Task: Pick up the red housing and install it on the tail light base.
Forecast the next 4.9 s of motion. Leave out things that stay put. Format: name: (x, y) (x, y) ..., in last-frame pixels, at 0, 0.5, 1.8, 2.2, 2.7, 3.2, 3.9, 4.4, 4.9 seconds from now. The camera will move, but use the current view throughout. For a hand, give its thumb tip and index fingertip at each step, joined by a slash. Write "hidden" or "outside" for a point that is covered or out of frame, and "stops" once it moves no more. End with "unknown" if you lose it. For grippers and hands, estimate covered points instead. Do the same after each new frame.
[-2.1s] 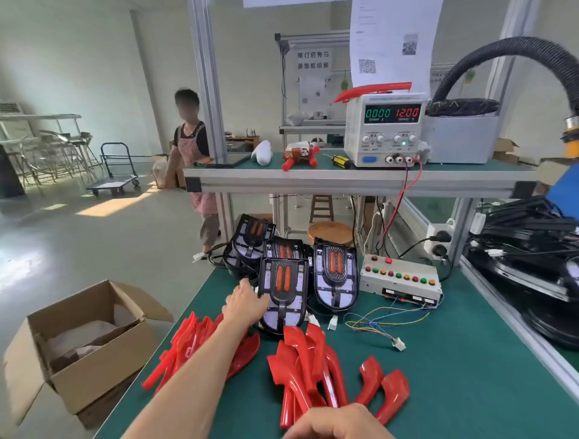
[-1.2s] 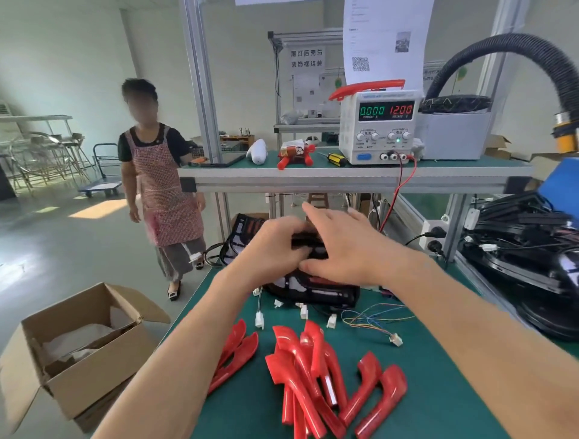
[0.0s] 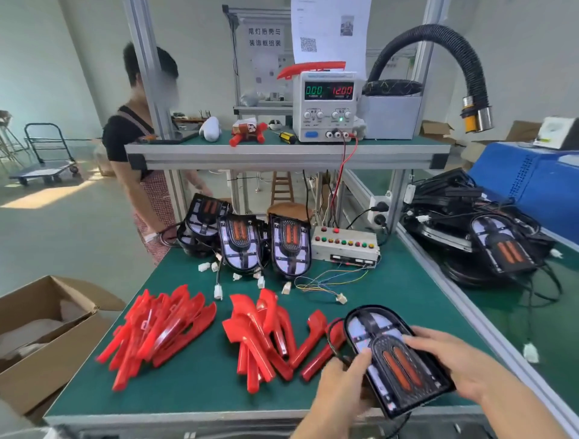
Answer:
black tail light base with cable: (396, 359) (393, 345) (354, 325) (351, 325) (363, 338) (364, 337) (351, 325) (342, 310) (342, 311)
red curved housing: (322, 356) (335, 333) (368, 306) (364, 307) (376, 317) (371, 308) (360, 296) (342, 284) (338, 287)
left hand: (376, 350)/(377, 357) (315, 358)/(317, 346) (387, 328)/(366, 335) (387, 334)/(362, 335) (351, 301)/(343, 298) (348, 288)/(338, 275) (339, 291)/(333, 287) (325, 287)/(322, 283) (324, 290)/(323, 284)
right hand: (401, 347)/(388, 340) (397, 332)/(385, 330) (378, 311)/(366, 306) (375, 310)/(366, 302) (369, 313)/(364, 301) (362, 303)/(350, 286) (355, 289)/(349, 276) (378, 282)/(361, 287) (375, 285)/(361, 288)

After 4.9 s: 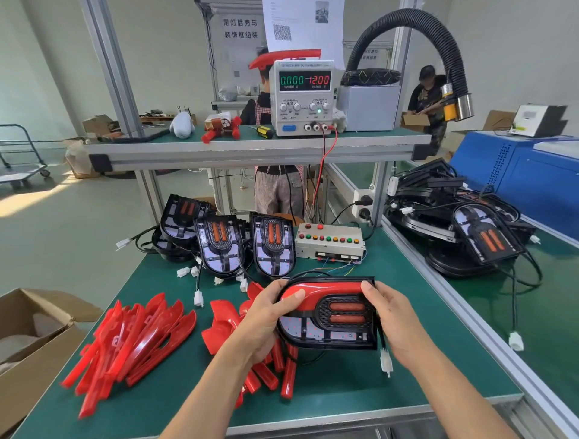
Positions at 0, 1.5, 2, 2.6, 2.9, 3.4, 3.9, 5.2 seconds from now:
black tail light base with cable: (327, 313) (339, 315) (339, 312) (342, 319) (344, 331) (348, 336) (348, 336) (348, 320)
red curved housing: (321, 290) (328, 291) (329, 288) (333, 295) (333, 300) (335, 305) (340, 306) (342, 293)
left hand: (307, 292)/(306, 286) (312, 305)/(309, 291) (308, 302)/(315, 293) (313, 308)/(315, 295) (320, 308)/(324, 298) (321, 311)/(327, 299) (312, 308)/(326, 303) (310, 302)/(323, 295)
right hand: (361, 284)/(346, 287) (366, 277)/(352, 287) (367, 277)/(350, 289) (361, 287)/(354, 293) (322, 306)/(329, 274) (319, 318)/(315, 291) (348, 301)/(337, 282) (380, 290)/(363, 304)

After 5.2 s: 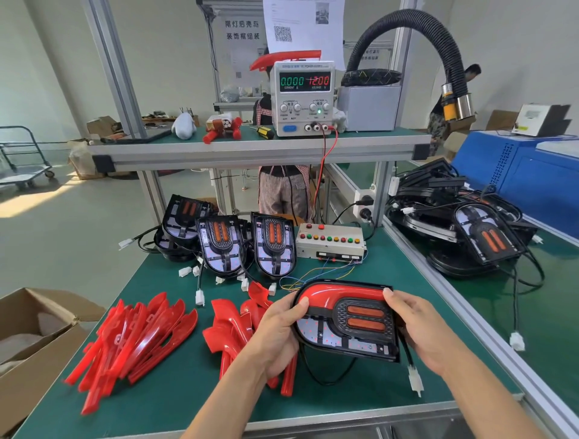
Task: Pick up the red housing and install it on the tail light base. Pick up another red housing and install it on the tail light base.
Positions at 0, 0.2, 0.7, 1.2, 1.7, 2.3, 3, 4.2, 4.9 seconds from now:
black tail light base with cable: (347, 320) (352, 321) (374, 290) (366, 320) (350, 325) (353, 329) stops
red curved housing: (342, 292) (348, 292) (383, 267) (378, 302) (363, 308) (364, 311) (364, 312) (364, 311) (369, 311)
red curved housing: hidden hidden hidden hidden hidden hidden hidden (84, 307) (275, 273)
left hand: (310, 301)/(323, 294) (321, 295)/(331, 286) (287, 259)/(298, 258) (302, 364)/(284, 341) (292, 364)/(275, 351) (137, 359)/(125, 349) (126, 335)/(111, 341) (61, 336)/(67, 330) (264, 302)/(267, 298)
right hand: (380, 290)/(363, 303) (376, 298)/(371, 272) (389, 294)/(379, 297) (373, 325)/(369, 340) (356, 330)/(351, 344) (361, 330)/(358, 354) (359, 329)/(356, 354) (360, 329)/(356, 355) (362, 335)/(359, 346)

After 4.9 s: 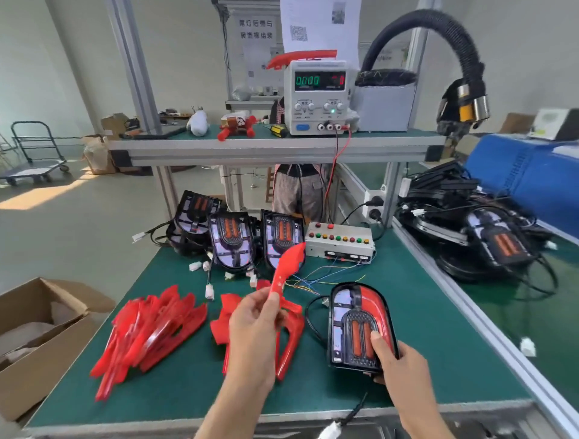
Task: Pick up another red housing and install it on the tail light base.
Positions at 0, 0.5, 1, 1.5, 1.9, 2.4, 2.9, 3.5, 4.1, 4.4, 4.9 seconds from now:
black tail light base with cable: (360, 329) (366, 328) (366, 328) (366, 329) (364, 328) (360, 307) (360, 303) (356, 314) (351, 318) (351, 320) (348, 317)
red curved housing: (378, 310) (383, 311) (382, 311) (382, 312) (380, 309) (373, 285) (373, 283) (367, 290) (363, 295) stops
red curved housing: (286, 269) (347, 304) (347, 304) (345, 312) (341, 311) (334, 297) (332, 293) (328, 304) (323, 312) stops
left hand: (274, 297)/(278, 293) (350, 322)/(340, 325) (357, 330)/(341, 305) (352, 338)/(325, 300) (356, 343)/(350, 327) (362, 323)/(353, 313) (361, 331)/(351, 312) (321, 289)/(341, 291) (317, 285)/(330, 288) (318, 290)/(331, 292) (323, 289)/(332, 291)
right hand: (371, 334)/(367, 344) (378, 338)/(372, 346) (378, 338)/(373, 346) (378, 341)/(372, 343) (378, 343)/(371, 332) (342, 353)/(357, 327) (349, 344)/(358, 329) (343, 361)/(360, 333) (338, 367)/(357, 334) (339, 368)/(357, 338) (343, 358)/(352, 339)

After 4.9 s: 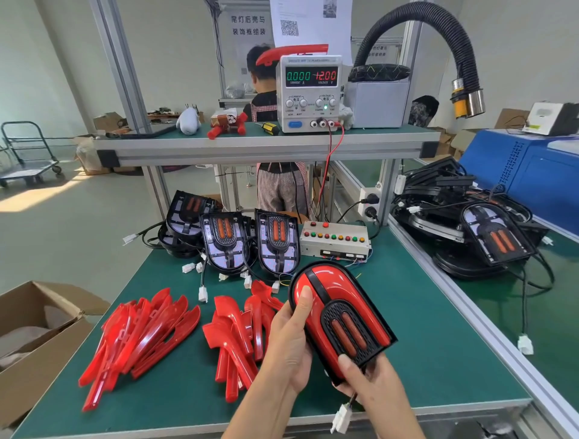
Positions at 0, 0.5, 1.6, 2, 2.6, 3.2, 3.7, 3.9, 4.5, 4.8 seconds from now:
black tail light base with cable: (342, 319) (355, 336) (352, 337) (357, 333) (361, 334) (366, 326) (374, 320) (376, 321) (420, 318) (424, 323)
red curved housing: (355, 295) (384, 343) (381, 345) (381, 335) (384, 339) (389, 326) (396, 318) (398, 318) (443, 327) (447, 330)
red curved housing: (315, 314) (331, 335) (328, 337) (331, 328) (334, 334) (339, 316) (347, 311) (348, 311) (407, 295) (411, 299)
left hand: (316, 291)/(326, 292) (335, 299)/(339, 298) (333, 298)/(338, 298) (331, 309)/(341, 309) (336, 306)/(343, 314) (348, 334)/(342, 327) (357, 342)/(350, 322) (357, 346)/(351, 324) outside outside
right hand: (338, 360)/(347, 340) (327, 280)/(327, 277) (319, 286)/(323, 285) (325, 277)/(331, 281) (324, 293)/(335, 281) (337, 281)/(343, 275) (345, 275)/(349, 274) (349, 275)/(353, 275) (427, 274)/(424, 286) (430, 280)/(434, 296)

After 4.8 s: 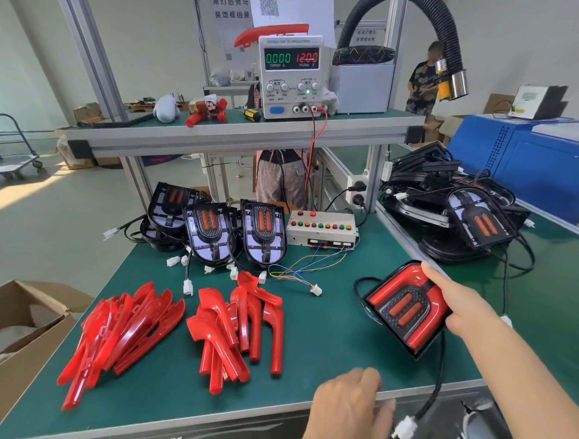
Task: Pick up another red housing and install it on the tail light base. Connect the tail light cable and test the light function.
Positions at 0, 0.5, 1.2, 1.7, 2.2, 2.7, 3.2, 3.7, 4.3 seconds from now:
black tail light base with cable: (409, 308) (398, 311) (387, 318) (388, 319) (388, 327) stops
red curved housing: (431, 314) (419, 319) (410, 325) (410, 322) (409, 336) stops
red curved housing: (395, 285) (383, 290) (373, 298) (372, 299) (368, 309) stops
white test connector with colored wires: (316, 290) (316, 290) (316, 290) (316, 290) (316, 289) (316, 289) (326, 264) (329, 257) (332, 255)
left hand: outside/(382, 424) (426, 409)/(433, 435) (389, 384)/(376, 381) (349, 330)/(344, 319) (360, 299)/(355, 295) (307, 286)/(316, 270) (324, 266)/(325, 261) (330, 260)/(336, 252) (331, 259)/(337, 249)
right hand: (413, 265)/(419, 281) (401, 270)/(409, 286) (388, 274)/(399, 291) (394, 272)/(407, 301) (368, 296)/(362, 294) (348, 266)/(350, 274) (338, 267)/(338, 266) (345, 264)/(343, 257) (347, 265)/(345, 258)

